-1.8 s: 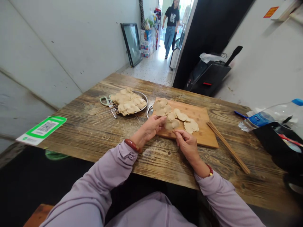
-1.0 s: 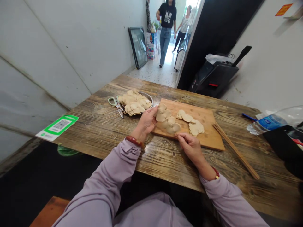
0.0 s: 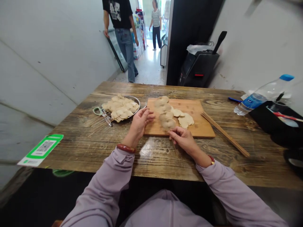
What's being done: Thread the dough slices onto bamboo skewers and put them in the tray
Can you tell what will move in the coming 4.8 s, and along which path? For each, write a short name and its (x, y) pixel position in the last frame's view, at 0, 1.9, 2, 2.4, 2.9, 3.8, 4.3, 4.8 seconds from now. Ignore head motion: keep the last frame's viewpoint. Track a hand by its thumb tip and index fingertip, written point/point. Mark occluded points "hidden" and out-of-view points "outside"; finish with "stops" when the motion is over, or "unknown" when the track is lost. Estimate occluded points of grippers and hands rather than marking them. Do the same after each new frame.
skewer loaded with dough slices: (165, 114) (112, 99) (111, 99) (114, 104) stops
bundle of bamboo skewers: (225, 134) (225, 134) (225, 134) (225, 134) (225, 134) (223, 131) (196, 124) (186, 130)
left hand: (151, 109)/(149, 110) (96, 112)/(99, 113) (94, 112)/(97, 113) (97, 114)/(99, 115) unknown
right hand: (166, 132)/(168, 135) (170, 133)/(167, 130) (170, 133)/(167, 130) (169, 133)/(167, 131) (170, 133)/(167, 132) (211, 117)/(211, 113) (183, 119)/(180, 117) (174, 126)/(176, 129)

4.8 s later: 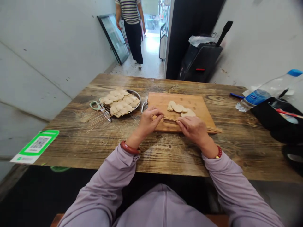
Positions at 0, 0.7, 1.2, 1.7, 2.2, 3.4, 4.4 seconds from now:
bundle of bamboo skewers: (189, 125) (208, 118) (220, 120) stops
single bamboo skewer: hidden (147, 102) (148, 100) (167, 113) (202, 128) (206, 132) (192, 132)
oval dough slice: hidden hidden hidden (172, 104) (172, 104) (170, 104) (180, 116)
left hand: (163, 114)/(164, 118) (146, 104)/(146, 109) (147, 104)/(146, 109) (153, 108)/(153, 112) (161, 110)/(162, 108) (168, 107)/(167, 105) (178, 115)/(174, 113)
right hand: (178, 122)/(178, 124) (195, 113)/(193, 113) (210, 110)/(207, 111) (178, 122)/(176, 117) (199, 109)/(194, 109) (197, 107)/(197, 110) (181, 116)/(183, 118)

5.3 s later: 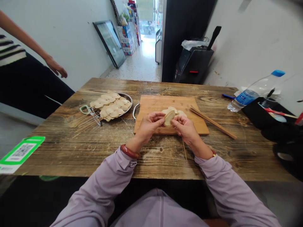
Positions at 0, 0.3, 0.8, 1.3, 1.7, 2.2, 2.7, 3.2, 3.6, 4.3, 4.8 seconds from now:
single bamboo skewer: (182, 136) (181, 138) (184, 138) (180, 138) (180, 137) (178, 142) (176, 150) (180, 147) (190, 132) (176, 144) (178, 149)
oval dough slice: (169, 117) (170, 117) (173, 116) (170, 116) (163, 117) (157, 113) (156, 113) (153, 112) (132, 103) (153, 110) (154, 112)
left hand: (168, 121)/(166, 117) (172, 124)/(168, 118) (159, 116)/(159, 113) (171, 127)/(172, 117) (163, 118)/(163, 115) (158, 115)/(153, 111) (157, 113)/(152, 111) (152, 111)/(148, 109) (130, 102)/(126, 102) (152, 111)/(148, 109) (153, 113)/(150, 110)
right hand: (169, 120)/(173, 122) (166, 123)/(170, 123) (172, 122)/(172, 120) (168, 121)/(165, 119) (170, 121)/(167, 116) (167, 128)/(164, 127) (165, 134)/(158, 125) (166, 130)/(162, 121) (181, 113)/(181, 108) (161, 130)/(157, 123) (164, 129)/(158, 122)

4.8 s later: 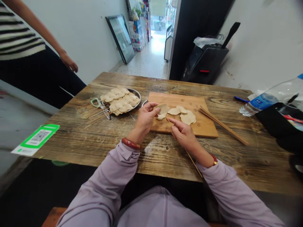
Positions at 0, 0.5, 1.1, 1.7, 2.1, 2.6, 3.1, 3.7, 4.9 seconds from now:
single bamboo skewer: (184, 148) (185, 148) (186, 149) (185, 147) (185, 146) (186, 146) (186, 142) (187, 145) (184, 143)
oval dough slice: (162, 109) (162, 108) (164, 110) (164, 108) (165, 109) (165, 111) stops
left hand: (162, 109)/(158, 106) (163, 109)/(159, 106) (166, 111)/(163, 108) (166, 111)/(163, 109) (167, 112)/(164, 110) (165, 110)/(160, 110) (164, 110)/(160, 110) (165, 113)/(162, 112) (164, 112)/(161, 110)

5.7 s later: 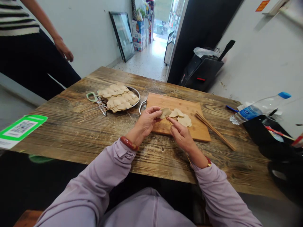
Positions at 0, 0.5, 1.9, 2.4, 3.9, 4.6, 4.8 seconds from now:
single bamboo skewer: (181, 144) (180, 145) (180, 144) (180, 143) (174, 143) (176, 141) (177, 139)
left hand: (165, 112)/(160, 111) (164, 113)/(161, 111) (167, 114)/(162, 114) (167, 116)/(163, 116) (166, 110)/(163, 111) (173, 116)/(169, 117) (172, 115)/(168, 116)
right hand: (170, 128)/(164, 117) (170, 128)/(165, 119) (169, 126)/(165, 119) (169, 125)/(167, 125) (165, 126)/(165, 131) (166, 122)/(166, 127) (167, 121)/(167, 127)

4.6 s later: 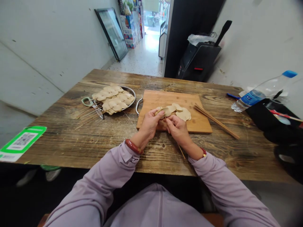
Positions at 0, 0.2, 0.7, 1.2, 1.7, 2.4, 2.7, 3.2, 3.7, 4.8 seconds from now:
single bamboo skewer: (175, 137) (176, 135) (173, 131) (177, 113) (178, 118) (172, 126) stops
oval dough slice: (166, 112) (166, 112) (164, 112) (175, 108) (174, 109) (167, 119) (168, 123) (168, 122) stops
oval dough slice: (156, 116) (156, 116) (156, 116) (156, 116) (160, 113) (148, 107) (147, 106) (150, 104) (150, 105) (154, 105)
left hand: (169, 112)/(166, 113) (167, 111)/(165, 113) (169, 112)/(166, 112) (154, 103)/(154, 104) (157, 116)/(156, 114) (154, 107)/(152, 105) (153, 107)/(150, 103) (153, 106)/(150, 103) (154, 107)/(151, 103) (157, 109)/(154, 106)
right hand: (163, 119)/(164, 124) (163, 118)/(165, 124) (164, 120)/(164, 124) (174, 113)/(175, 117) (173, 115)/(174, 118) (170, 125)/(169, 127) stops

